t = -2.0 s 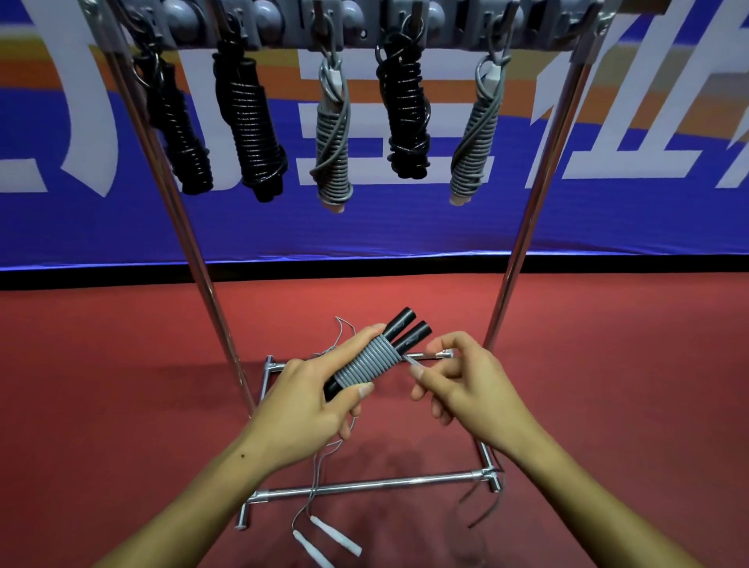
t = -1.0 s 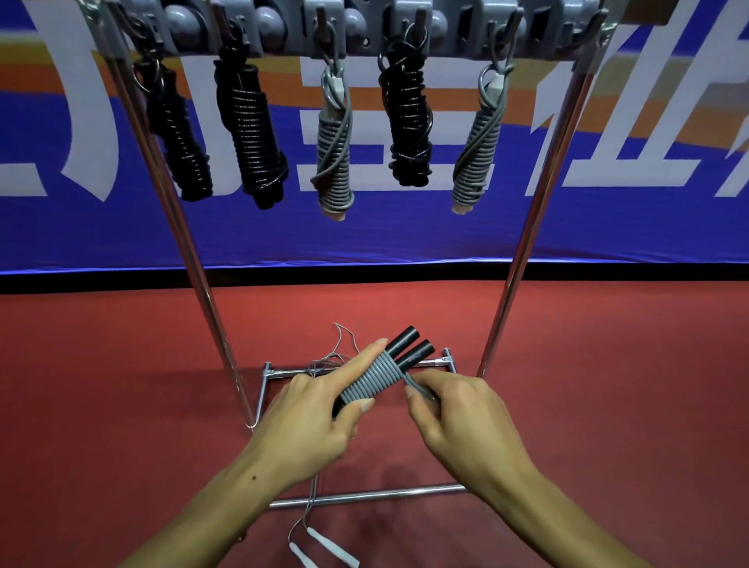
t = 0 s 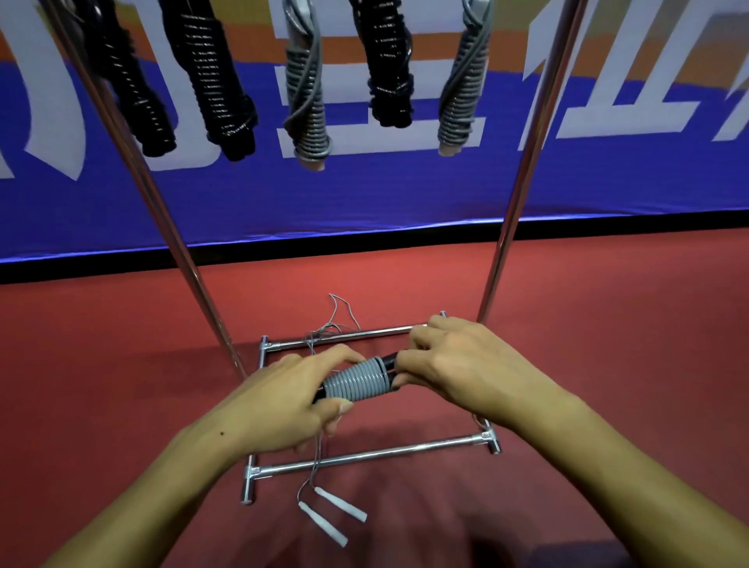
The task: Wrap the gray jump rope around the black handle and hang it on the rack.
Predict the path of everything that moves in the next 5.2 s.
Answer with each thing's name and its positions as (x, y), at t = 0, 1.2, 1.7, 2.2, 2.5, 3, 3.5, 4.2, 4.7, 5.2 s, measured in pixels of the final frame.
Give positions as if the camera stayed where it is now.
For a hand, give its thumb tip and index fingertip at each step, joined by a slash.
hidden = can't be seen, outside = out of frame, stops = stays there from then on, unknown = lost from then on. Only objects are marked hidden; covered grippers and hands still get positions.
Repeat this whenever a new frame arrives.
gray jump rope with black handles: (358, 381) (373, 410) (380, 419) (383, 399) (376, 388) (368, 341) (365, 328) (357, 313) (343, 319) (352, 352)
left hand: (355, 396)/(376, 358) (354, 426)/(394, 379) (356, 437)/(398, 387) (355, 422)/(394, 367) (348, 413)/(386, 358) (346, 373)/(371, 317) (346, 354)/(362, 299) (343, 340)/(353, 289) (334, 338)/(337, 284) (341, 361)/(357, 312)
right hand: (393, 375)/(408, 369) (396, 394)/(415, 388) (398, 396)/(408, 390) (411, 363)/(414, 365) (417, 358)/(407, 361) (409, 328)/(390, 320) (397, 326)/(396, 336) (413, 321)/(403, 334) (404, 345)/(408, 367) (409, 371)/(419, 352)

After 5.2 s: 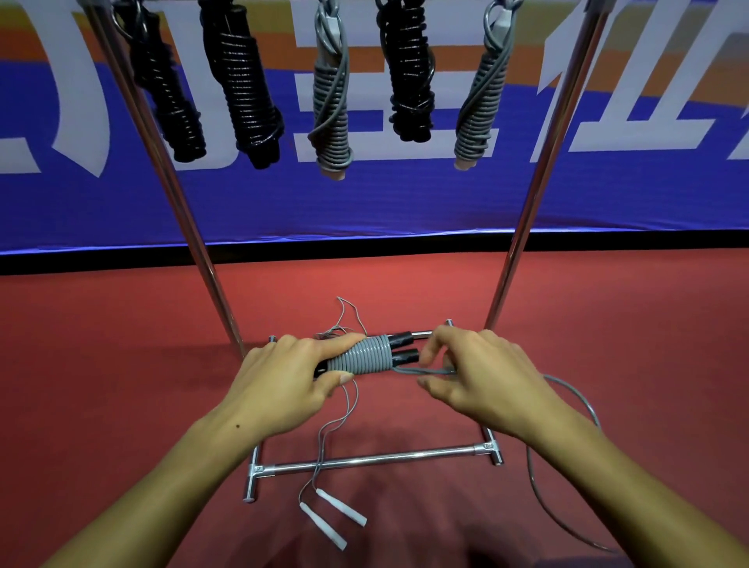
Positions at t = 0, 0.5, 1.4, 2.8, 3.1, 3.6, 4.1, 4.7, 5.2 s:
gray jump rope with black handles: (363, 355) (373, 399) (381, 439) (381, 326) (384, 325) (371, 316) (375, 322) (367, 329) (371, 336)
left hand: (352, 363)/(369, 315) (361, 401)/(393, 363) (362, 443)/(402, 415) (362, 358)/(376, 307) (367, 355)/(379, 300) (352, 340)/(361, 295) (358, 349)/(364, 298) (355, 351)/(362, 302) (360, 357)/(369, 310)
right hand: (418, 375)/(428, 357) (405, 380)/(423, 371) (427, 430)/(425, 425) (426, 338)/(418, 337) (417, 325)/(435, 351) (417, 326)/(413, 326) (423, 344)/(411, 358) (429, 350)/(425, 368) (421, 344)/(437, 351)

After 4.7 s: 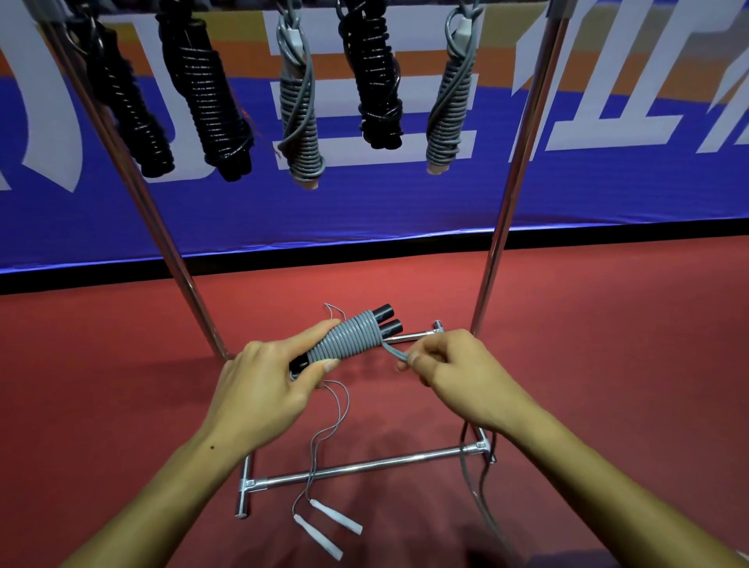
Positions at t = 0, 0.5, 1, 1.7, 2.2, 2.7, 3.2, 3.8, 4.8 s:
gray jump rope with black handles: (348, 338) (352, 345) (361, 409) (374, 424) (372, 412) (368, 352) (367, 328) (368, 334) (355, 440)
left hand: (336, 361)/(341, 311) (341, 366)/(349, 319) (342, 418)/(375, 382) (349, 434)/(384, 391) (343, 426)/(376, 377) (339, 380)/(359, 330) (349, 356)/(356, 308) (356, 356)/(358, 310) (330, 448)/(366, 414)
right hand: (411, 356)/(407, 374) (402, 350)/(418, 357) (402, 410)/(404, 388) (418, 416)/(421, 399) (417, 383)/(426, 372) (415, 315)/(401, 331) (405, 317)/(399, 331) (412, 341)/(427, 356) (401, 455)/(408, 421)

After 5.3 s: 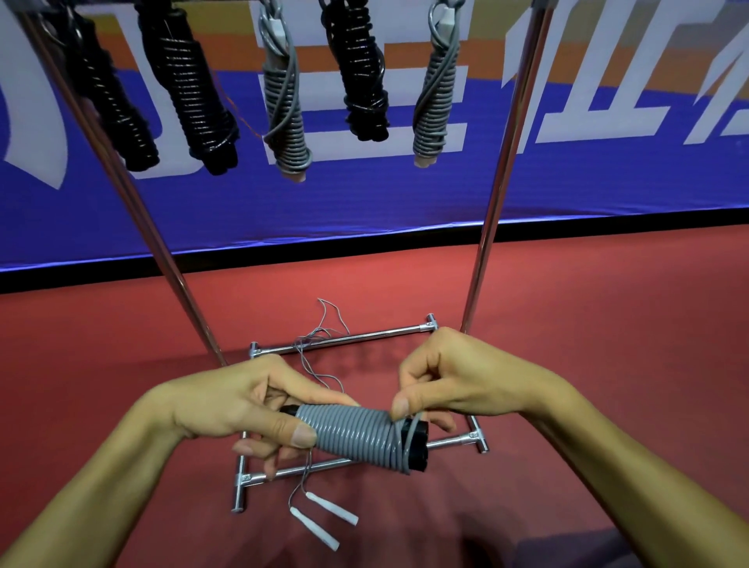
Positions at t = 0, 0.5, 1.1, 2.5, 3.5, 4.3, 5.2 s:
gray jump rope with black handles: (356, 434) (378, 338) (413, 261) (434, 315) (393, 329) (374, 352) (377, 344)
left hand: (312, 439)/(360, 406) (342, 361)/(384, 332) (398, 283)/(407, 260) (403, 344)/(391, 336) (345, 341)/(331, 340) (351, 342)/(338, 343) (337, 330)/(344, 329)
right hand: (385, 406)/(426, 416) (413, 300)/(411, 312) (417, 279)/(400, 282) (411, 308)/(407, 309) (379, 357)/(387, 368) (364, 358)/(372, 334) (377, 333)/(365, 328)

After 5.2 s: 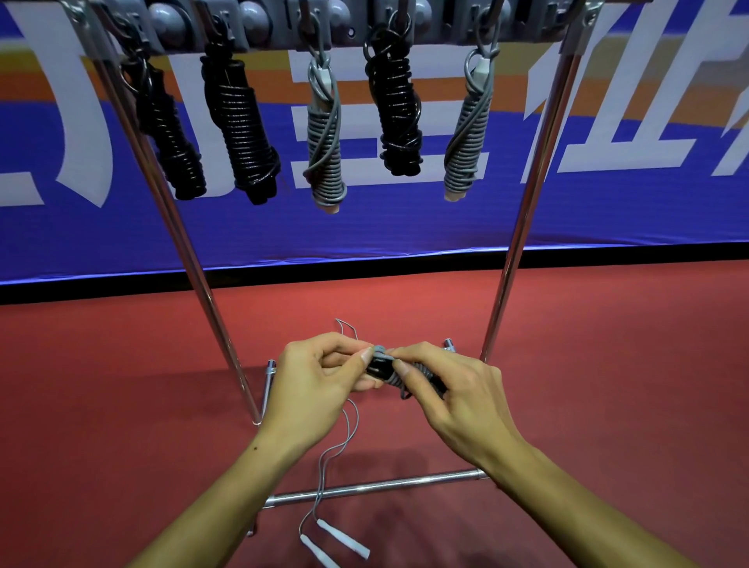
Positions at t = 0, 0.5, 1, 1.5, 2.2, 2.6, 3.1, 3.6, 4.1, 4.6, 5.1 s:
gray jump rope with black handles: (404, 372) (406, 367) (401, 371) (410, 370) (417, 368) (414, 378) (413, 381) (403, 385) (410, 384) (411, 388) (409, 391)
left hand: (364, 356)/(371, 355) (377, 358)/(371, 343) (373, 369)/(364, 357) (381, 368)/(374, 357) (387, 349)/(388, 341) (384, 366)/(377, 358) (379, 347)/(381, 352) (371, 371)/(366, 372) (379, 360)/(378, 367) (384, 370)/(384, 376) (376, 367)/(372, 376)
right hand: (404, 362)/(392, 356) (402, 357)/(394, 346) (400, 362)/(387, 353) (405, 357)/(397, 347) (400, 353)/(403, 334) (400, 362)/(400, 348) (405, 359)/(406, 347) (397, 377)/(390, 364) (383, 395)/(411, 368) (385, 394)/(410, 374) (382, 392)/(406, 373)

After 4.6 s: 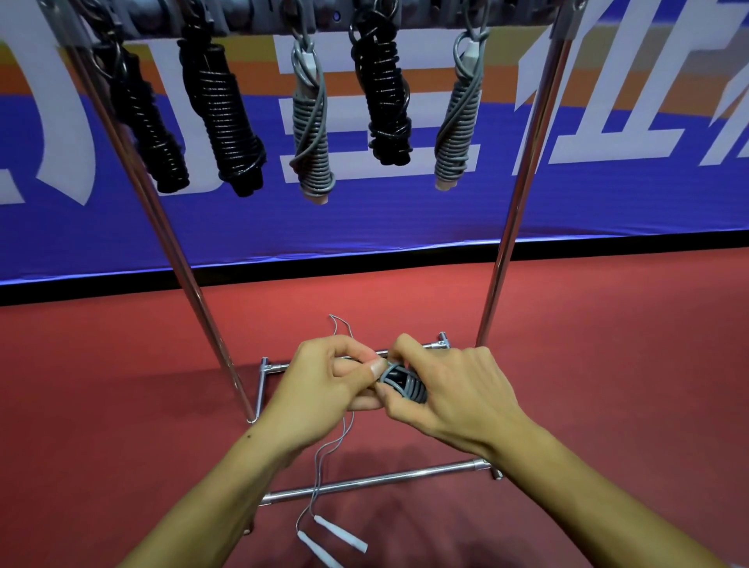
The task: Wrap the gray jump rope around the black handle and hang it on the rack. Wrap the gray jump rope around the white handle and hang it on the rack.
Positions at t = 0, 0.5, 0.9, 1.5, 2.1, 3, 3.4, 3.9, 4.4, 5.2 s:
gray jump rope with black handles: (405, 382) (403, 385) (411, 378) (411, 379) (432, 396) (591, 194) (579, 104) (531, 118) (531, 118) hidden
left hand: (377, 365)/(377, 370) (369, 361)/(365, 371) (355, 355)/(348, 364) (377, 346)/(365, 364) (392, 313)/(381, 326) (587, 75)/(583, 84) outside (499, 82)/(524, 80) (342, 352)/(355, 349) (317, 549)/(319, 556)
right hand: (378, 389)/(404, 368) (375, 386)/(400, 367) (386, 379)/(406, 365) (388, 378)/(401, 368) (413, 331)/(399, 356) (620, 94)/(595, 111) outside/(579, 12) (577, 68)/(562, 51) (401, 346)/(394, 338) (339, 527)/(335, 519)

